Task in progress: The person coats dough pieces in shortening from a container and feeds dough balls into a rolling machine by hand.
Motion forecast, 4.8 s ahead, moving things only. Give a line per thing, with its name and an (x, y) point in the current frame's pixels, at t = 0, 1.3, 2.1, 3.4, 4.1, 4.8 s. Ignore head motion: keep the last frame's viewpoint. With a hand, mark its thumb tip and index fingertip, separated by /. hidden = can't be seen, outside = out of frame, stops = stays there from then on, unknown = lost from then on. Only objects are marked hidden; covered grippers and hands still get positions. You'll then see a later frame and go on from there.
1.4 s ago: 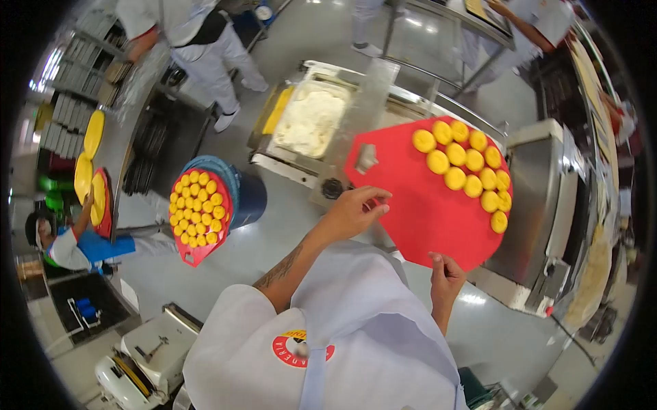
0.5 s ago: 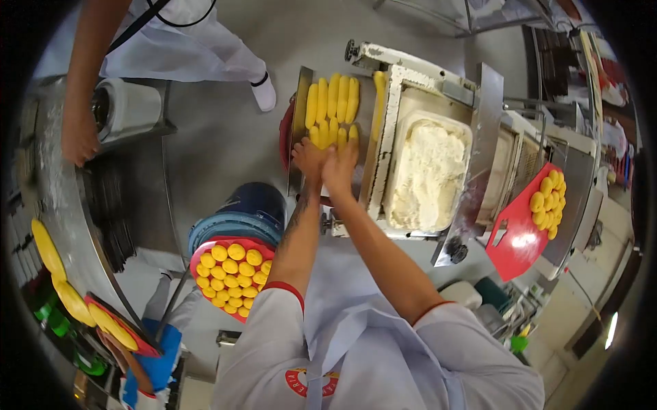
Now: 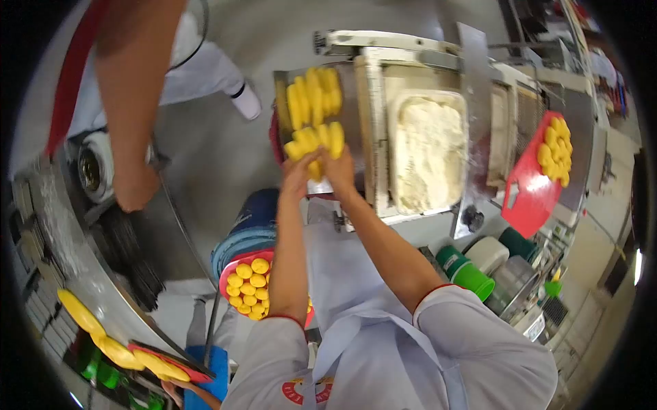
bunch of yellow dough logs: (302, 145) (434, 109) (61, 296) (62, 237) (62, 237) hidden
bunch of yellow dough logs: (330, 139) (455, 118) (55, 269) (55, 215) (55, 215) hidden
bunch of yellow dough logs: (324, 92) (324, 92) (324, 92) (334, 91) (482, 181) (435, 131)
bunch of yellow dough logs: (299, 104) (299, 104) (299, 104) (301, 97) (312, 84) (406, 123)
left hand: (314, 152)/(313, 144) (458, 173)/(464, 149) (78, 327)/(73, 325) (317, 109)/(300, 114) (326, 95)/(308, 85) (449, 162)/(442, 144)
right hand: (320, 146)/(329, 143) (490, 173)/(491, 153) (89, 342)/(69, 325) (325, 111)/(352, 94) (483, 203)/(497, 179) (483, 170)/(476, 149)

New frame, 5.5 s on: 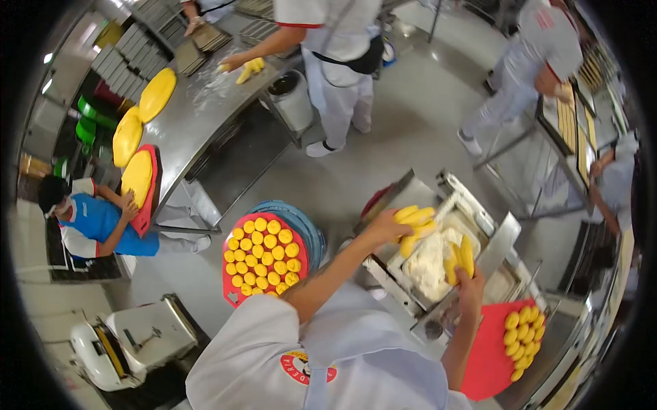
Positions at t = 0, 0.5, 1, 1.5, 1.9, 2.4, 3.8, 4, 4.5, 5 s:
bunch of yellow dough logs: (460, 260) (228, 63) (225, 83) (225, 83) (225, 83) (225, 83) hidden hidden hidden hidden
bunch of yellow dough logs: (415, 222) (201, 85) (212, 100) (212, 100) (212, 100) (212, 100) hidden hidden hidden hidden
yellow dough log: (388, 220) (388, 220) (388, 220) (390, 215) (462, 234) (449, 240) hidden hidden hidden hidden
yellow dough log: (391, 228) (391, 228) (391, 228) (395, 225) (472, 252) (471, 266) hidden hidden hidden hidden
left hand: (411, 231)/(409, 217) (186, 95)/(189, 102) (388, 233)/(385, 218) (401, 226)/(392, 218) (459, 244)/(460, 233) (453, 251)/(452, 243) (297, 251)/(298, 250) (360, 273)/(363, 267) (514, 318)/(522, 305) (535, 359)/(536, 350)
right hand: (459, 267)/(461, 255) (230, 70)/(241, 67) (409, 271)/(408, 269) (412, 264)/(421, 258) (469, 265)/(478, 256) (472, 274)/(477, 268) (392, 303)/(391, 295) (446, 368)/(439, 362) (480, 401)/(480, 398) (515, 384)/(518, 383)

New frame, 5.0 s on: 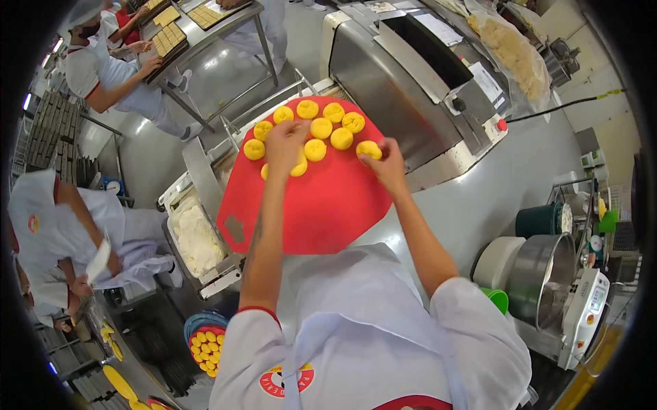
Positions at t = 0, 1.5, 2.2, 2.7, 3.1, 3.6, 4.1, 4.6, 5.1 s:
yellow dough ball: hidden (347, 106) (483, 94) (432, 33) hidden hidden hidden hidden hidden
yellow dough ball: (334, 113) hidden (310, 112) (389, 115) (512, 44) hidden hidden hidden hidden
yellow dough ball: (307, 109) (307, 109) (349, 121) (395, 138) (396, 139) (429, 137) (526, 71) (431, 34) hidden
yellow dough ball: (283, 116) (283, 116) (283, 116) (283, 116) (283, 116) (283, 116) (311, 106) (404, 114) (455, 60)
left hand: (307, 128)/(304, 124) (356, 107)/(345, 95) (318, 114)/(305, 103) (399, 105)/(389, 97) (375, 104)/(397, 109) (401, 115)/(406, 116) (319, 97)/(306, 94) (400, 112)/(389, 103) (274, 124)/(258, 124)
right hand: (363, 153)/(375, 141) (472, 100)/(473, 88) (483, 87)/(477, 75) (449, 71)/(446, 59) (516, 43)/(520, 36) (427, 147)/(422, 125) (527, 77)/(530, 67) (418, 100)/(412, 89) (462, 57)/(460, 52)

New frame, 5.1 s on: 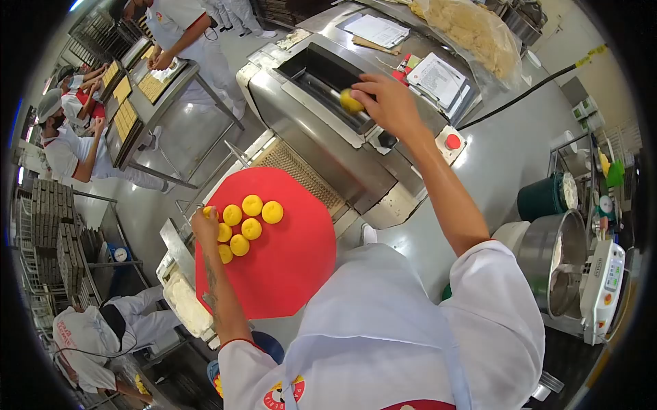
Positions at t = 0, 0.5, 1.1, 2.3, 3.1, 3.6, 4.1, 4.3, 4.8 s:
yellow dough ball: (209, 213) (294, 191) (316, 77) hidden hidden hidden hidden hidden hidden
yellow dough ball: (251, 205) (251, 205) (277, 156) hidden hidden hidden hidden hidden hidden
yellow dough ball: (272, 212) (272, 212) (272, 212) (313, 84) hidden hidden hidden hidden hidden
yellow dough ball: (251, 229) (251, 229) (251, 229) (254, 231) (336, 111) hidden hidden hidden hidden
yellow dough ball: (239, 245) (239, 245) (239, 245) (239, 245) (242, 246) (345, 119) (309, 80) (309, 80) hidden
yellow dough ball: (232, 214) (232, 214) (232, 214) (232, 214) (232, 214) (234, 214) (297, 170) (356, 48) hidden
yellow dough ball: (224, 253) (224, 253) (224, 253) (224, 253) (224, 253) (224, 253) (224, 253) (241, 247) (289, 231)
left hand: (215, 208)/(203, 209) (239, 177)/(227, 174) (265, 156)/(261, 150) (263, 235)/(258, 218) (253, 253)/(236, 242) (238, 216)/(223, 211) (272, 175)/(272, 161) (218, 208)/(196, 202) (250, 240)/(252, 238)
right hand: (361, 90)/(360, 82) (287, 182)/(281, 170) (302, 143)/(295, 116) (328, 59)/(336, 35) (385, 87)/(383, 83) (351, 119)/(354, 93) (299, 171)/(291, 143) (344, 60)/(349, 32) (274, 236)/(266, 214)

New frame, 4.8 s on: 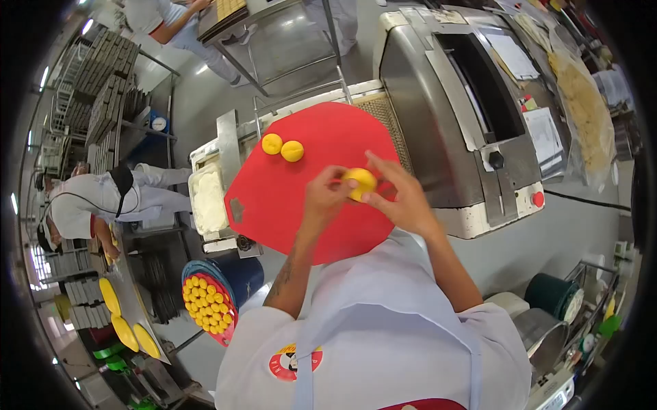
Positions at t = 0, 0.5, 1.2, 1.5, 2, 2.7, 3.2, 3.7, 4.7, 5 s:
yellow dough ball: (359, 184) (532, 47) hidden hidden hidden hidden hidden hidden hidden hidden
yellow dough ball: (272, 143) (266, 155) (525, 103) (498, 112) hidden hidden hidden hidden hidden hidden
yellow dough ball: (293, 151) (293, 151) (291, 156) (349, 159) (516, 168) hidden hidden hidden hidden hidden
bunch of yellow dough logs: hidden hidden hidden hidden hidden hidden (207, 213) (207, 213) (166, 207) (163, 185)
bunch of yellow dough logs: hidden hidden hidden hidden hidden hidden (211, 209) (211, 209) (178, 200) (172, 169)
left hand: (334, 174)/(334, 173) (268, 149)/(256, 146) (291, 156)/(277, 148) (348, 161)/(341, 149) (406, 192)/(408, 175) (289, 236)/(287, 225) (198, 255)/(203, 250) (206, 216)/(205, 219) (166, 210)/(169, 207) (165, 197)/(161, 191)
right hand: (370, 185)/(373, 160) (526, 41)/(540, 37) (527, 103)/(542, 90) (470, 179)/(478, 156) (517, 180)/(536, 154) (464, 207)/(462, 202) (248, 267)/(251, 267) (169, 232)/(176, 226) (169, 203)/(173, 202) (173, 183)/(174, 165)

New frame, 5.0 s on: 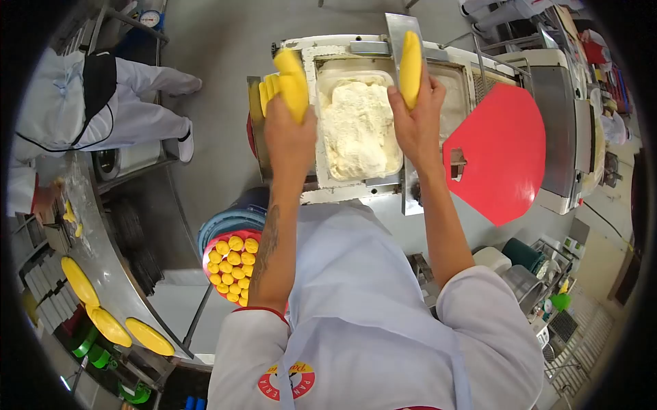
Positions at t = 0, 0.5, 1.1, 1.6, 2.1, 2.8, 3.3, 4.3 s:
bunch of yellow dough logs: (292, 84) (343, 88) (350, 118) (154, 229) (74, 241) hidden hidden hidden
bunch of yellow dough logs: (411, 69) (415, 86) (369, 124) (190, 177) (69, 235) hidden hidden hidden
bunch of yellow dough logs: (267, 94) (267, 94) (267, 94) (267, 94) (267, 94) (269, 86) (267, 88) (351, 100)
bunch of yellow dough logs: (287, 89) (287, 89) (287, 89) (287, 89) (287, 89) (294, 86) (281, 80) (413, 105)
left hand: (307, 111)/(289, 96) (342, 110)/(340, 101) (355, 141)/(354, 139) (141, 246)/(145, 232) (175, 214)/(174, 212) (272, 96)/(263, 100) (269, 89)/(273, 93) (353, 133)/(331, 99)
right hand: (393, 94)/(418, 64) (422, 112)/(421, 86) (378, 135)/(376, 131) (171, 199)/(169, 187) (215, 192)/(217, 187) (281, 96)/(304, 95) (269, 92)/(279, 88) (394, 127)/(426, 103)

